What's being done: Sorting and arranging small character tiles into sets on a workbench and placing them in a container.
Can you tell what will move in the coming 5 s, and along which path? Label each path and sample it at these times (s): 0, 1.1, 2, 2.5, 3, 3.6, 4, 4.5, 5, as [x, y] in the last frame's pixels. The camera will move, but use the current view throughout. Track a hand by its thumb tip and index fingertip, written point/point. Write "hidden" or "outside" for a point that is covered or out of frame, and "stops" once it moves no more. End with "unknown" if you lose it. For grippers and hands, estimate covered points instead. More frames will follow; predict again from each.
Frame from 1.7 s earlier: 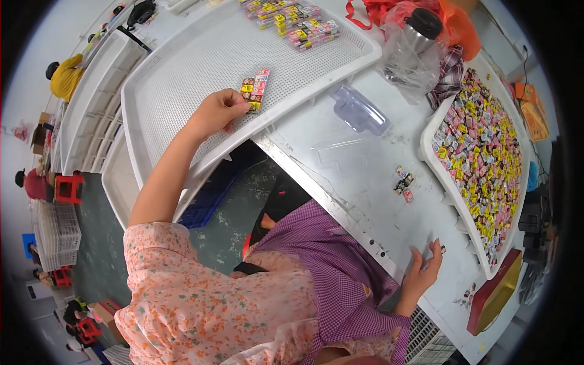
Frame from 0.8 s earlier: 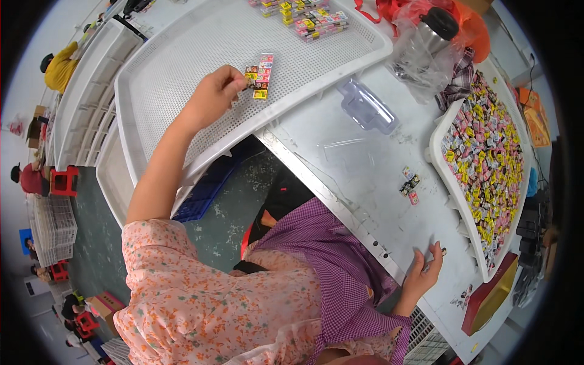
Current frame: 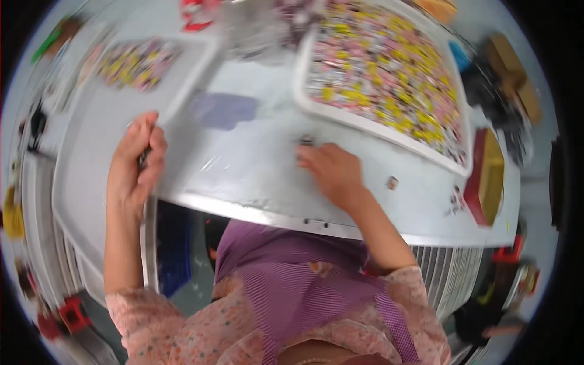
left hand: [143, 122]/[154, 115] [375, 101]/[377, 98] [374, 70]/[374, 67] [363, 63]/[358, 60] [371, 80]/[369, 64] [206, 68]/[208, 61] [137, 160]/[137, 158] [141, 164]/[140, 162] [132, 185]/[142, 169]
right hand: [308, 164]/[304, 153] [319, 161]/[315, 152] [294, 173]/[297, 161] [301, 169]/[301, 160] [313, 161]/[314, 155] [314, 161]/[311, 152] [314, 157]/[313, 149] stops

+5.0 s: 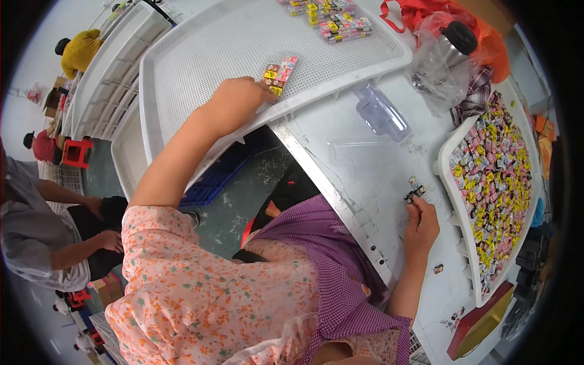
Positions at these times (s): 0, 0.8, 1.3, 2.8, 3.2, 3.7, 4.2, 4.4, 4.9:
clear blister pack filled with colorful tiles: [278, 77] [281, 78] [281, 78] [292, 70] [312, 105] [324, 124] [338, 143] [340, 147] [339, 148]
white and blue character tile: [273, 99] [274, 97] [274, 97] [314, 95] [341, 129] [349, 154] [354, 162] [356, 165] [360, 173]
left hand: [252, 101]/[270, 96] [238, 87]/[236, 88] [243, 90]/[240, 88] [263, 62]/[271, 68] [279, 99]/[282, 101] [294, 122]/[294, 124] [314, 141]/[312, 142] [317, 146]/[316, 147] [313, 145]/[313, 147]
right hand: [411, 206]/[414, 199] [412, 205]/[415, 199] [414, 204]/[417, 198] [334, 168]/[344, 150] [319, 151]/[339, 136] [346, 167]/[350, 157] [355, 180]/[359, 153] stops

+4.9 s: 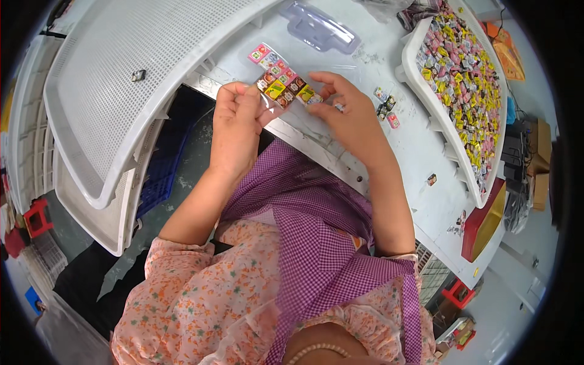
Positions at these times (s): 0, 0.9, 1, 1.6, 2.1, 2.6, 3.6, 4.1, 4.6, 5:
clear blister pack filled with colorful tiles: [282, 79] [282, 80] [282, 80] [288, 82] [293, 103] [280, 117] [285, 110] outside [282, 109] [282, 153]
white and blue character tile: [315, 100] [317, 104] [317, 104] [327, 104] hidden hidden [332, 103] outside [327, 157] [291, 204]
white and blue character tile: [339, 107] [340, 126] [339, 125] hidden hidden hidden [360, 124] [352, 122] [360, 131] [353, 115]
left hand: [250, 85]/[251, 88] [244, 89]/[245, 88] [244, 90]/[246, 89] [251, 91]/[250, 91] [221, 81]/[235, 66] [226, 95]/[241, 85] [216, 95]/[227, 95] outside [253, 35]/[261, 40] [292, 87]/[291, 95]
right hand: [313, 109]/[312, 77] [326, 98]/[312, 87] [326, 97]/[312, 88] [312, 107]/[311, 88] [326, 118]/[317, 101] [321, 113]/[311, 108] [343, 100]/[324, 89] [349, 93]/[324, 94] [362, 96]/[322, 103] [303, 132]/[290, 146]

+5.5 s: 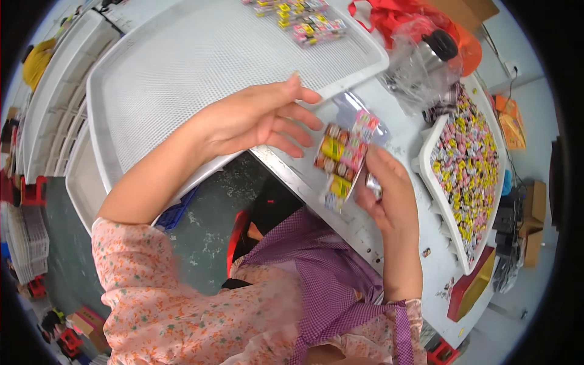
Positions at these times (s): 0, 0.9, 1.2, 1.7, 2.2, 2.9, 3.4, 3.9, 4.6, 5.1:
clear blister pack filled with colorful tiles: [345, 155] [344, 60] [324, 21] [322, 26] [325, 29] [325, 29] [325, 29] [325, 29] hidden hidden
black character tile: [202, 120] [202, 120] [202, 120] [202, 120] [202, 120] hidden hidden hidden [205, 117] [330, 158]
white and blue character tile: [333, 202] [310, 72] [299, 24] [300, 27] [299, 26] hidden hidden hidden hidden hidden
white and blue character tile: [373, 185] [361, 116] hidden hidden hidden hidden hidden hidden [391, 178] [416, 231]
left hand: [301, 84]/[320, 111] [292, 69]/[293, 67] [285, 21]/[286, 23] [287, 23]/[287, 27] [241, 32]/[237, 31] [332, 37]/[332, 20] [333, 31]/[330, 15] [331, 6]/outside [199, 125]/[197, 107] [295, 150]/[302, 137]
right hand: [367, 151]/[351, 160] [376, 82]/[348, 82] [356, 146]/[346, 135] [350, 158]/[345, 145] [367, 160]/[359, 148] [344, 166]/[337, 156] [341, 167]/[334, 156] [347, 166]/[339, 159] [401, 157]/[389, 151] [428, 214]/[429, 202]

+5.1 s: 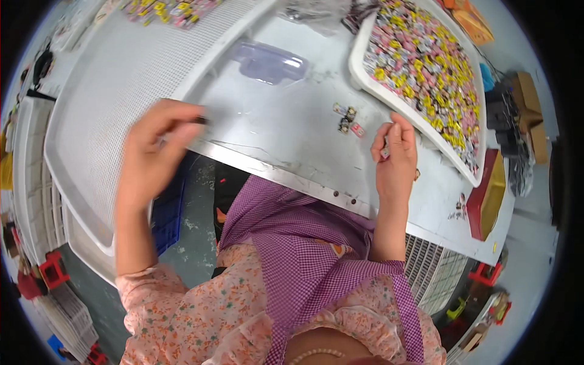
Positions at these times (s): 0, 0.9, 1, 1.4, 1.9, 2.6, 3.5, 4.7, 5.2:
pink character tile: [358, 130] [358, 127] hidden hidden hidden hidden hidden [389, 176] [396, 178]
pink character tile with pale sides: [339, 109] [339, 109] [339, 109] [339, 109] [351, 119] [349, 122] [346, 143] hidden [354, 150]
black character tile: hidden hidden hidden hidden hidden [370, 126] [360, 162] hidden [362, 161]
black character tile: [344, 125] [344, 125] [344, 125] [363, 136] hidden hidden hidden [392, 155] [392, 155]
left hand: [191, 128]/[192, 112] [281, 125]/[280, 90] [283, 141]/[283, 109] [299, 162]/[308, 132] [338, 119]/[350, 113] [338, 123]/[352, 108] [344, 147]/[349, 139] [368, 172]/[379, 165] [347, 152]/[359, 145]
right hand: [390, 129]/[387, 115] [348, 134]/[359, 112] [336, 132]/[345, 106] [352, 134]/[360, 122] [374, 141]/[377, 125] [360, 138]/[362, 116] [352, 171]/[355, 155] [384, 184]/[391, 172] [387, 185]/[396, 171]

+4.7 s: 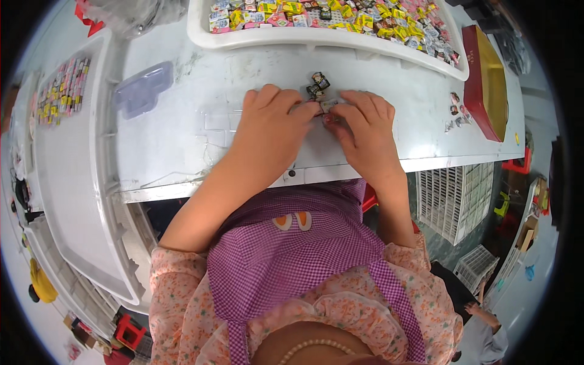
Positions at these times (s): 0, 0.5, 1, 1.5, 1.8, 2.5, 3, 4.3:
pink character tile: [329, 119] [341, 116] [299, 124] [292, 122] hidden hidden hidden hidden
white and blue character tile: [328, 105] [331, 107] [266, 122] [274, 121] [273, 122] [275, 120] hidden [288, 120]
black character tile: hidden [276, 123] [283, 122] [286, 123] [287, 117] [287, 118] hidden [299, 120]
left hand: [301, 126]/[310, 112] [253, 124]/[261, 109] [242, 135]/[254, 126] [249, 146]/[258, 126] [258, 154]/[261, 130] [258, 158]/[260, 139] [231, 141]/[230, 124] [304, 60]/[322, 30]
right hand: [336, 127]/[335, 111] [340, 126]/[342, 106] [307, 133]/[300, 119] [299, 133]/[292, 119] [309, 139]/[292, 122] [306, 136]/[295, 121] [280, 135]/[267, 121] [393, 38]/[389, 26]

